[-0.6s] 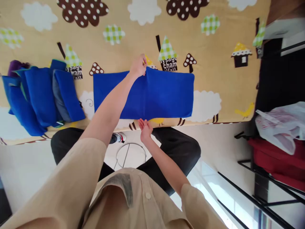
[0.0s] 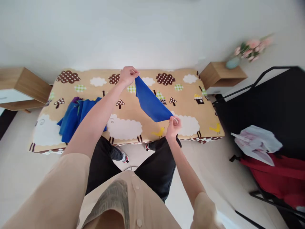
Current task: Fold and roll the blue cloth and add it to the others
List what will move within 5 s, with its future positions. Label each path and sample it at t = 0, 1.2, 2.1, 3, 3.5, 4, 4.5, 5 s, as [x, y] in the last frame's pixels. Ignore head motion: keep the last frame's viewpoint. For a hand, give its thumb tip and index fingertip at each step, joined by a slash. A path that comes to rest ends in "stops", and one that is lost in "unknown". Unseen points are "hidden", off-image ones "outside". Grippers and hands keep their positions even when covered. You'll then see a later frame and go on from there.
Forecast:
blue cloth: [152, 103] [137, 127] [132, 103] [135, 119] stops
left hand: [140, 74]/[137, 73] [105, 106]/[101, 104] [114, 111]/[114, 107] unknown
right hand: [172, 116]/[173, 117] [180, 112]/[185, 111] [155, 110]/[155, 109] [150, 134]/[150, 132] [150, 137]/[151, 138] unknown

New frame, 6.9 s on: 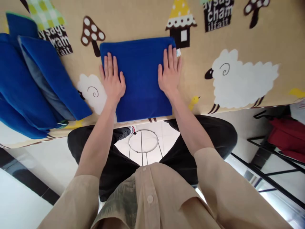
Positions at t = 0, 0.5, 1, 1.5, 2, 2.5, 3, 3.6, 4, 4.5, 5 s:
blue cloth: [141, 81] [141, 81] [141, 81] [140, 92] [139, 101] [140, 105] [140, 101] [140, 103] [140, 97] [140, 99] [140, 96]
left hand: [126, 73]/[119, 58] [138, 90]/[132, 76] [130, 112]/[125, 101] [117, 117]/[117, 118] [119, 122]/[116, 117] [126, 125]/[122, 123] [121, 126]/[120, 120] [119, 125]/[121, 119] [120, 121]/[120, 116] [118, 117]/[118, 116] [118, 115]/[117, 114]
right hand: [158, 66]/[162, 52] [147, 82]/[149, 69] [156, 105]/[159, 94] [174, 107]/[171, 108] [166, 118]/[167, 117] [166, 118]/[164, 116] [166, 116]/[164, 113] [169, 121]/[166, 113] [166, 114]/[164, 109] [168, 111]/[167, 108] [167, 107]/[168, 105]

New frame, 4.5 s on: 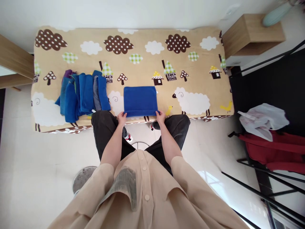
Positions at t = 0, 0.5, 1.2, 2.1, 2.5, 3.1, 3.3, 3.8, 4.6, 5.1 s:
left hand: [126, 114]/[126, 113] [126, 114]/[125, 114] [131, 115]/[131, 110] [126, 116]/[129, 110] [125, 113]/[126, 111] [124, 112]/[125, 114] [124, 112]/[125, 114] [128, 114]/[127, 108] [127, 116]/[132, 109] [127, 119]/[131, 114]

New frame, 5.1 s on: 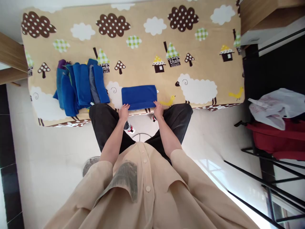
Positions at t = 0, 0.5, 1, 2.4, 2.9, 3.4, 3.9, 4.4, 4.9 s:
blue cloth: [139, 97] [139, 96] [139, 98] [140, 97] [139, 100] [139, 101] [137, 100] [113, 80] [108, 87]
left hand: [127, 111]/[131, 106] [123, 105]/[122, 102] [121, 103]/[122, 105] [126, 103]/[124, 99] [124, 101]/[122, 104] [129, 105]/[128, 108] [126, 98]/[126, 99] [109, 75]/[106, 71] [104, 83]/[99, 78]
right hand: [156, 108]/[152, 102] [155, 100]/[155, 101] [157, 98]/[156, 103] [154, 99]/[155, 100] [155, 95]/[156, 99] [152, 98]/[152, 90] [150, 103]/[146, 97] [118, 97]/[120, 94] [111, 100]/[112, 96]

